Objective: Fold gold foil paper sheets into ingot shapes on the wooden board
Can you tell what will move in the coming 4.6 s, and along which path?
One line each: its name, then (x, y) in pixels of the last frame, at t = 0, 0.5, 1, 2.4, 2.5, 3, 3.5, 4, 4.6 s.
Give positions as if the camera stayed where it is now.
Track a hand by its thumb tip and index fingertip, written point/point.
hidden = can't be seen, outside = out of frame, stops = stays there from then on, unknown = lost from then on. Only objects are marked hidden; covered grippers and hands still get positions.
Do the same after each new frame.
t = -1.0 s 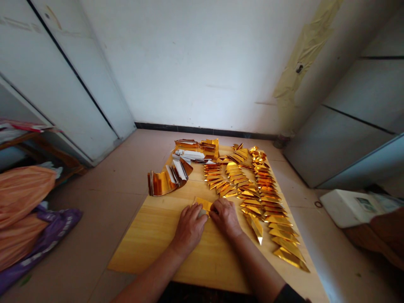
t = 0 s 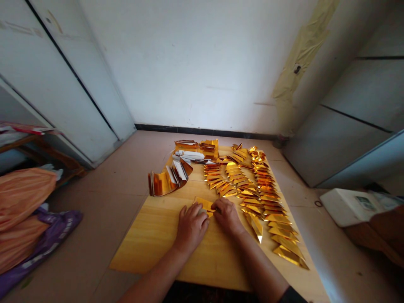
left hand: (206, 218)/(207, 218) (197, 213)/(205, 214) (200, 216)/(204, 215) (197, 218)/(202, 218) (196, 217)/(201, 217) (196, 216)/(200, 220) (201, 210)/(202, 214) stops
right hand: (218, 211)/(212, 210) (212, 216)/(208, 217) (205, 222)/(200, 218) (207, 213)/(207, 216) (207, 212)/(207, 216) (209, 212)/(208, 216) stops

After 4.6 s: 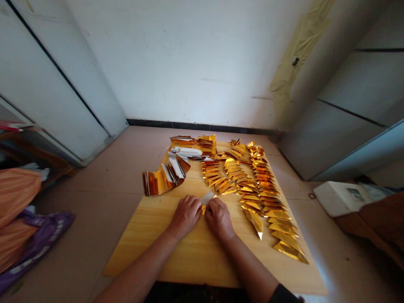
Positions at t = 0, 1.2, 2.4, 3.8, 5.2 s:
left hand: (200, 208)/(201, 209) (203, 209)/(203, 211) (196, 214)/(197, 214) (194, 219)/(200, 216) (195, 219)/(204, 215)
right hand: (210, 210)/(207, 212) (212, 211)/(206, 211) (206, 218)/(207, 221) (211, 208)/(211, 212) (214, 206)/(211, 208)

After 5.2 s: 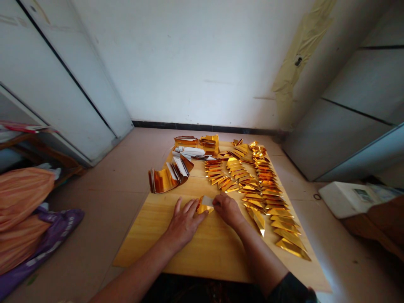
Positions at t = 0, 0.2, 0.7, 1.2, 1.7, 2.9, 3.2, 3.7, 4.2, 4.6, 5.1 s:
left hand: (199, 216)/(207, 212) (199, 216)/(207, 212) (203, 214)/(207, 212) (196, 209)/(201, 210) (196, 209)/(201, 210) (198, 211)/(201, 210) (197, 213)/(200, 213) (192, 217)/(200, 217) (188, 221)/(199, 220) (187, 222)/(197, 222) (184, 224)/(197, 221)
right hand: (217, 204)/(214, 205) (217, 203)/(214, 205) (215, 204)/(213, 206) (206, 219)/(205, 218) (205, 221)/(202, 216) (202, 223)/(198, 219) (207, 222)/(205, 216) (205, 218)/(205, 219) (205, 217)/(200, 220) (202, 216)/(200, 219) (202, 212)/(202, 212)

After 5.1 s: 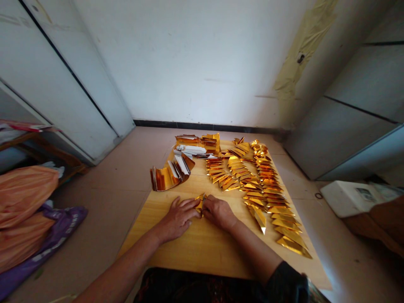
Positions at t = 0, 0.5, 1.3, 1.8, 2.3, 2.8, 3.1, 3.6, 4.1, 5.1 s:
left hand: (185, 221)/(198, 218) (186, 221)/(201, 216) (186, 221)/(203, 213) (193, 213)/(199, 214) (205, 216)/(208, 215) (200, 215)/(203, 217) (199, 214)/(203, 216) (201, 211)/(204, 213) (203, 209)/(203, 211) (203, 209)/(203, 209)
right hand: (203, 210)/(203, 210) (205, 210)/(203, 210) (209, 212)/(206, 212) (211, 221)/(204, 219) (214, 218)/(210, 217) (210, 220)/(211, 222) (209, 219)/(210, 221) (211, 216)/(211, 220) (211, 215)/(211, 220) (212, 215)/(213, 216)

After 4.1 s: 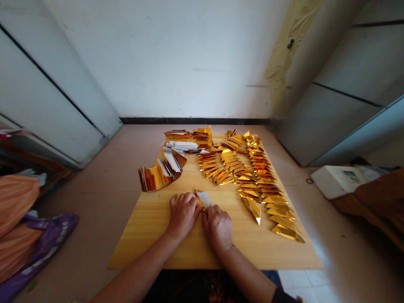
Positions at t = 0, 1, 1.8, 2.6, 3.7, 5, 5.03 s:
right hand: (206, 211)/(207, 215) (208, 210)/(208, 212) (217, 209)/(210, 205) (208, 207)/(207, 209) (209, 204)/(209, 204) (206, 211)/(205, 212) (206, 210)/(205, 211)

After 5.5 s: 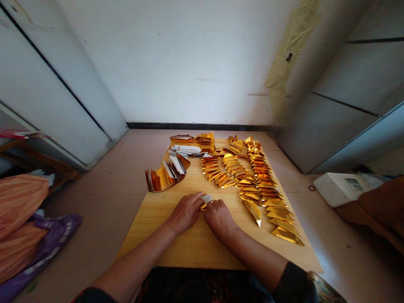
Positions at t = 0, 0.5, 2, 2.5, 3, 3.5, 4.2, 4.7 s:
left hand: (197, 207)/(207, 201) (195, 211)/(208, 202) (202, 205)/(203, 205) (198, 204)/(203, 204) (199, 197)/(203, 192) (200, 196)/(202, 192) (201, 196)/(203, 195) (198, 197)/(204, 197)
right hand: (208, 212)/(207, 213) (209, 213)/(208, 214) (209, 205)/(210, 207) (212, 202)/(212, 204) (215, 198)/(215, 201) (217, 197)/(217, 199) stops

